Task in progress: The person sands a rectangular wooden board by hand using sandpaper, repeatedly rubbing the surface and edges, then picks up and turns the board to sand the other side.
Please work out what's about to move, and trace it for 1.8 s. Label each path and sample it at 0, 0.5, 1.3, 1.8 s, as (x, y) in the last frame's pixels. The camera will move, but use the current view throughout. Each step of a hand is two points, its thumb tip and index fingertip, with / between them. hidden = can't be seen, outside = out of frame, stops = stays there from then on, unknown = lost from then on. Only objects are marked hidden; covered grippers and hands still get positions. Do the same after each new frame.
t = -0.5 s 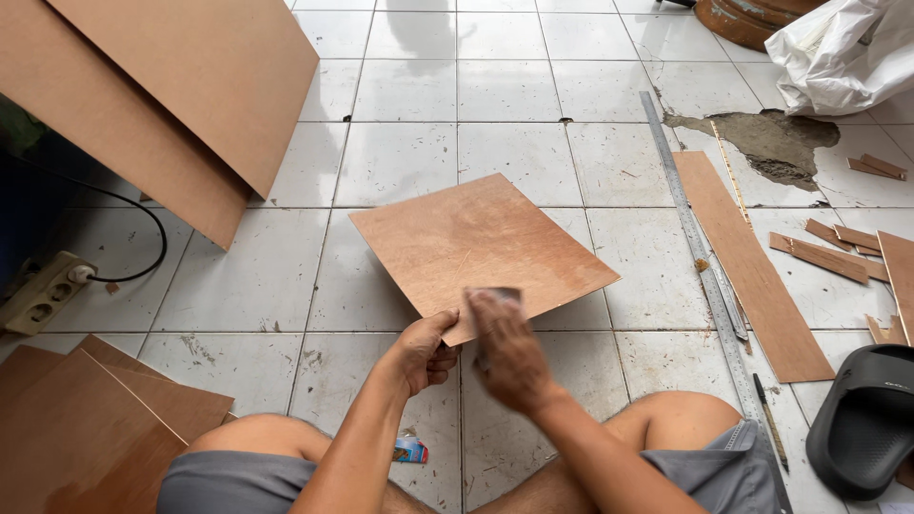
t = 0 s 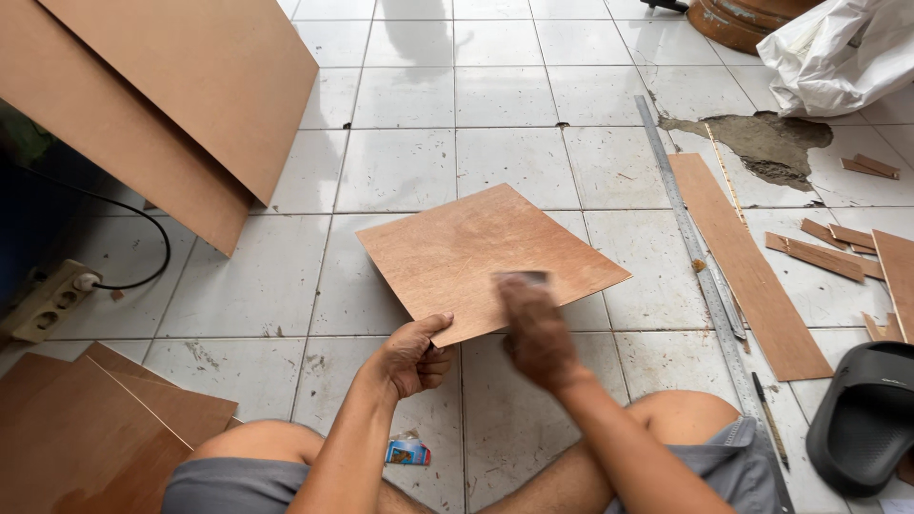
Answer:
square plywood board: (490, 260) (476, 234) (435, 268) (426, 268)
folded sandpaper piece: (523, 284) (593, 277) (503, 300) (582, 279)
left hand: (455, 311)/(433, 339) (463, 317)/(463, 286) (457, 313)/(457, 325) (458, 315)/(458, 322)
right hand: (514, 326)/(500, 282) (567, 294)/(555, 270) (506, 350)/(487, 298) (550, 315)/(556, 265)

